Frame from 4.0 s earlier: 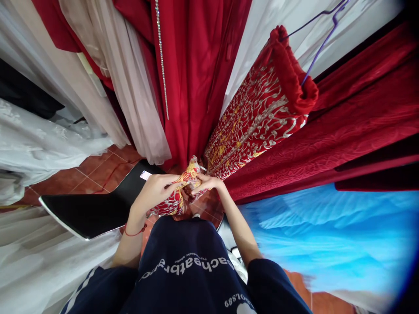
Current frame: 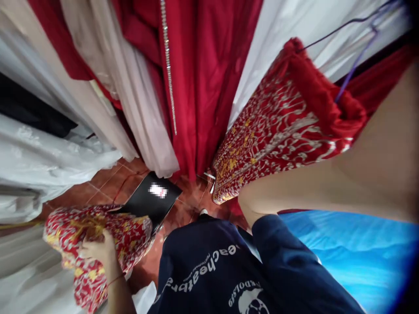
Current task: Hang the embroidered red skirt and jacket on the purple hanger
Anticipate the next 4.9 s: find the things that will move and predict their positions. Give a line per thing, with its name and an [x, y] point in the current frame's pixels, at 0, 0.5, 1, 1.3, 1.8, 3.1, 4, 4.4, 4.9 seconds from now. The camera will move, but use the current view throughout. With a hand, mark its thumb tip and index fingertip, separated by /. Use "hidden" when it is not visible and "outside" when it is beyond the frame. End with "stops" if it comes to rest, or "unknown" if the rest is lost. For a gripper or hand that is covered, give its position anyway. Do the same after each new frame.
embroidered red skirt: [285, 131] [285, 131] [285, 131] [278, 134] [301, 138] [299, 135] [302, 140] [307, 133] [298, 134]
embroidered red jacket: [98, 244] [128, 212] hidden hidden hidden hidden hidden hidden hidden
purple wire hanger: [360, 39] [360, 39] [360, 39] [361, 47] [391, 36] stops
left hand: [109, 227]/[89, 234] [174, 163]/[166, 160] [210, 152]/[209, 150] [234, 141]/[235, 137] [280, 87]/[276, 71] [229, 93]/[229, 96] [278, 88]/[270, 97] [260, 96]/[260, 96] [238, 99]/[238, 93]

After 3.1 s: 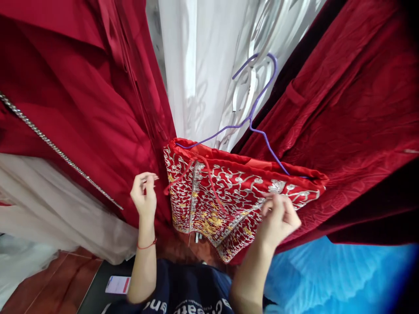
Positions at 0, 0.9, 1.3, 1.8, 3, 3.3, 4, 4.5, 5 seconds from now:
embroidered red skirt: [232, 196] [237, 200] [238, 193] [232, 194] [233, 195] [226, 192] [222, 196] [221, 197] [218, 197]
left hand: [149, 177]/[153, 176] [191, 167]/[189, 173] [180, 175]/[181, 173] [161, 179]/[161, 172] [188, 165]/[191, 164] [185, 166]/[188, 165] [182, 170]/[188, 174] [184, 172]/[190, 177] [172, 161]/[178, 167]
right hand: [276, 195]/[260, 197] [194, 171]/[194, 174] [207, 187]/[207, 187] [247, 197]/[248, 193] [194, 172]/[195, 176] [194, 169]/[195, 177] [192, 179]/[191, 194] [193, 186]/[193, 194] [187, 198]/[183, 208]

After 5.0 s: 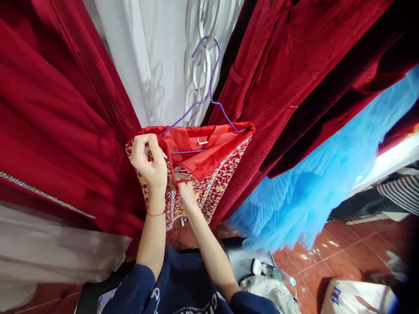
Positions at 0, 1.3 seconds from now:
embroidered red skirt: [196, 170] [205, 166]
left hand: [154, 138]/[159, 145] [138, 142]/[134, 144]
right hand: [171, 177]/[170, 187] [240, 142]/[257, 134]

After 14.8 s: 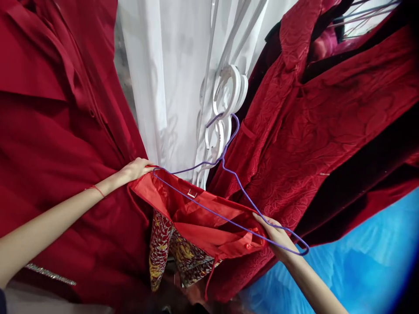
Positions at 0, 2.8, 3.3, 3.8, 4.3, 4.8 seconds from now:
embroidered red skirt: [193, 229] [234, 238] [220, 231] [187, 235] [175, 243] [165, 247]
purple wire hanger: [221, 179] [215, 174] [213, 171] [195, 177] [187, 173] [182, 170]
left hand: [157, 167]/[154, 170] [181, 195]/[175, 190] [171, 184]/[165, 176] [119, 197]/[106, 200] [102, 205]/[87, 201] [111, 205]/[98, 193]
right hand: [253, 214]/[250, 220] [307, 176]/[310, 185] [271, 177]/[271, 194] [241, 207]/[243, 212] [225, 205]/[219, 187] [209, 194]/[206, 196]

